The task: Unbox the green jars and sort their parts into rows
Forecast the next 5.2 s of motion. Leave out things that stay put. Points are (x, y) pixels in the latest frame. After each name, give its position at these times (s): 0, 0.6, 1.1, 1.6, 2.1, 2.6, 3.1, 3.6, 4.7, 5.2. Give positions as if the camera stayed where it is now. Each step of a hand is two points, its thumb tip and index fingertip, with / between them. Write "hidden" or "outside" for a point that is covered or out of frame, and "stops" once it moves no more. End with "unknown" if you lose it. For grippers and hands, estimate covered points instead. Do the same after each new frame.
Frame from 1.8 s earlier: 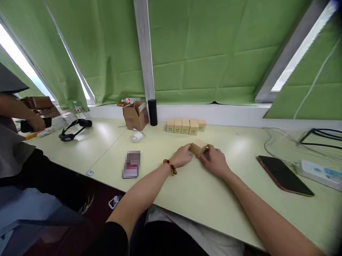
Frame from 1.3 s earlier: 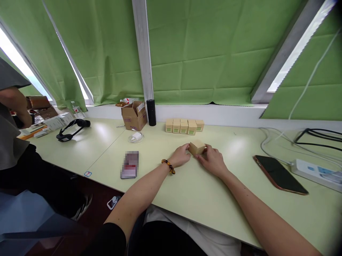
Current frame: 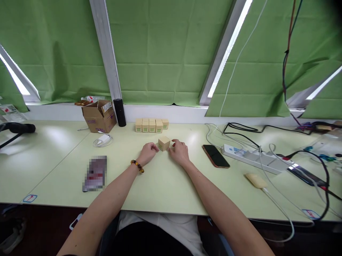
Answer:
small tan carton with green label: (164, 144) (166, 145) (163, 144) (165, 144) (167, 145) (164, 141) (165, 140) (162, 137) (159, 137) (168, 140)
left hand: (154, 152)/(158, 149) (153, 151)/(156, 143) (163, 150)/(162, 138) (161, 149)/(164, 140) (162, 148)/(166, 142) (164, 147)/(160, 136) (163, 146)/(162, 138) (162, 145)/(159, 131) (157, 144)/(156, 130) (161, 146)/(167, 135)
right hand: (169, 148)/(171, 141) (164, 150)/(170, 138) (167, 150)/(164, 139) (166, 146)/(164, 137) (166, 149)/(166, 137) (173, 137)/(178, 131) (177, 135)/(184, 131) (176, 142)/(167, 137) (171, 146)/(165, 143) (167, 142)/(166, 142)

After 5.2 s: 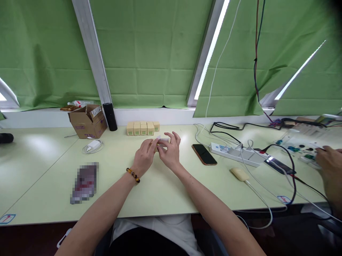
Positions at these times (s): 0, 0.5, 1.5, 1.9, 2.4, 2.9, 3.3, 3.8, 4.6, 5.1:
small tan carton with green label: (159, 143) (152, 139) (145, 137) (154, 141) stops
green jar cap: (154, 142) (160, 142) (152, 164) stops
clear plastic jar shell: hidden (160, 145) (152, 169) stops
left hand: (152, 149)/(158, 138) (146, 147)/(149, 134) (141, 136)/(144, 136) (148, 139)/(150, 137) (155, 147)/(150, 135) (154, 146)/(150, 135) (154, 146)/(150, 135) (154, 149)/(150, 135) (156, 147)/(151, 135) (155, 149)/(150, 134)
right hand: (159, 145)/(157, 145) (165, 138)/(165, 141) (155, 146)/(156, 147) (158, 144)/(154, 141) (161, 141)/(158, 139) stops

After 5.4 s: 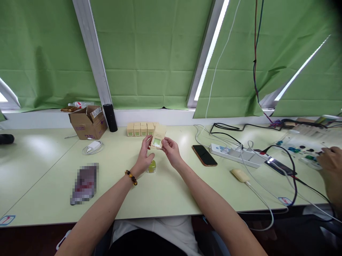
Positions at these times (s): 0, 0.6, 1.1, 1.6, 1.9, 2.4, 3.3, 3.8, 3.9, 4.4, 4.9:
small tan carton with green label: (158, 138) (157, 139) (159, 138) (157, 138) (157, 139) (158, 139) (160, 144) (153, 137) (150, 134) (164, 135) (163, 136)
left hand: (155, 153)/(152, 136) (157, 153)/(153, 136) (154, 146)/(154, 137) (155, 147)/(152, 138) (153, 145)/(152, 138) (155, 147)/(152, 138) (155, 146)/(152, 153) (149, 141)/(148, 145) (147, 140)/(146, 144) (158, 152)/(161, 145) (155, 151)/(160, 143)
right hand: (162, 140)/(160, 138) (162, 140)/(159, 139) (163, 138)/(162, 139) (162, 139)/(158, 140) (161, 140)/(155, 141) (163, 139)/(157, 140) (160, 142)/(161, 141) (165, 139)/(166, 137) (165, 140)/(167, 138) (168, 138)/(162, 137) (167, 137)/(163, 139)

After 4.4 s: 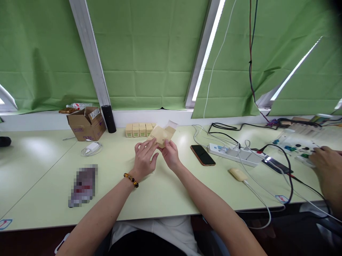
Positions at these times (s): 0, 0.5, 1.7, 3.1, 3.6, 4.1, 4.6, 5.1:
small tan carton with green label: (162, 135) (161, 136) (122, 148) stops
green jar cap: (150, 165) (150, 165) (150, 165) (150, 165) (150, 161) (150, 150) (154, 147) (157, 144)
clear plastic jar shell: (150, 171) (150, 171) (150, 171) (150, 171) (151, 166) (150, 155) (154, 151) (157, 148)
left hand: (157, 153)/(160, 145) (154, 152)/(158, 143) (118, 147)/(113, 142) (143, 162)/(153, 155) (152, 169)/(153, 159) (152, 153)/(150, 149) (149, 150)/(150, 144) (152, 152)/(152, 145)
right hand: (166, 139)/(161, 138) (165, 138)/(161, 140) (161, 142)/(156, 144) (160, 149)/(156, 149) (161, 160)/(154, 153) (147, 161)/(151, 146) (151, 154)/(156, 142) (163, 145)/(155, 145)

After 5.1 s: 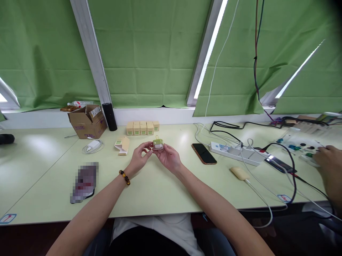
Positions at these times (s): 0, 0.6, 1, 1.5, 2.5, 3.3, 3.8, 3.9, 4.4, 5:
green jar cap: (158, 142) (153, 148) (149, 149) (138, 143) (140, 144) (147, 149) (149, 149) stops
clear plastic jar shell: (158, 146) (156, 146) (152, 148) (167, 140) (170, 144) stops
small white inner jar: (158, 146) (156, 146) (151, 148) (142, 143) (143, 143) (151, 150) (154, 149) stops
left hand: (153, 150)/(153, 143) (148, 144)/(152, 145) (146, 143)/(147, 145) (137, 141)/(137, 142) (138, 143)/(140, 143) (148, 147)/(148, 149) (147, 144)/(149, 145) (149, 145)/(149, 142) (152, 148)/(152, 143) (154, 150)/(153, 143)
right hand: (164, 143)/(156, 143) (153, 152)/(155, 143) (151, 154)/(152, 145) (165, 144)/(170, 133) (169, 148)/(173, 143) (155, 154)/(150, 145) (155, 152)/(151, 146) (155, 152)/(152, 145) (155, 152)/(154, 142) (155, 152)/(152, 144)

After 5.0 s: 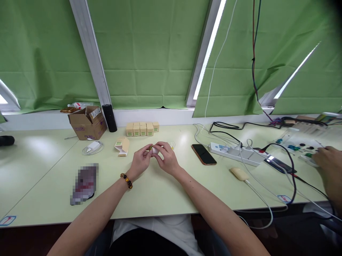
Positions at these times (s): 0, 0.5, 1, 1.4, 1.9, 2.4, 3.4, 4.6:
green jar cap: (151, 151) hidden hidden hidden (151, 148) (147, 144) stops
small white inner jar: (155, 150) (153, 150) (152, 150) (152, 149) (157, 148) (168, 138) (162, 141) (158, 148)
left hand: (153, 151)/(153, 144) (153, 153)/(153, 145) (151, 151)/(153, 145) (148, 150)/(152, 146) (154, 153)/(153, 145) (148, 148)/(145, 141) (146, 147)/(142, 140) (146, 147)/(143, 139)
right hand: (154, 153)/(152, 145) (153, 153)/(150, 148) (153, 152)/(149, 145) (153, 152)/(150, 145) (156, 150)/(155, 146) (171, 137)/(168, 138) (161, 143)/(163, 138) (159, 145)/(159, 137)

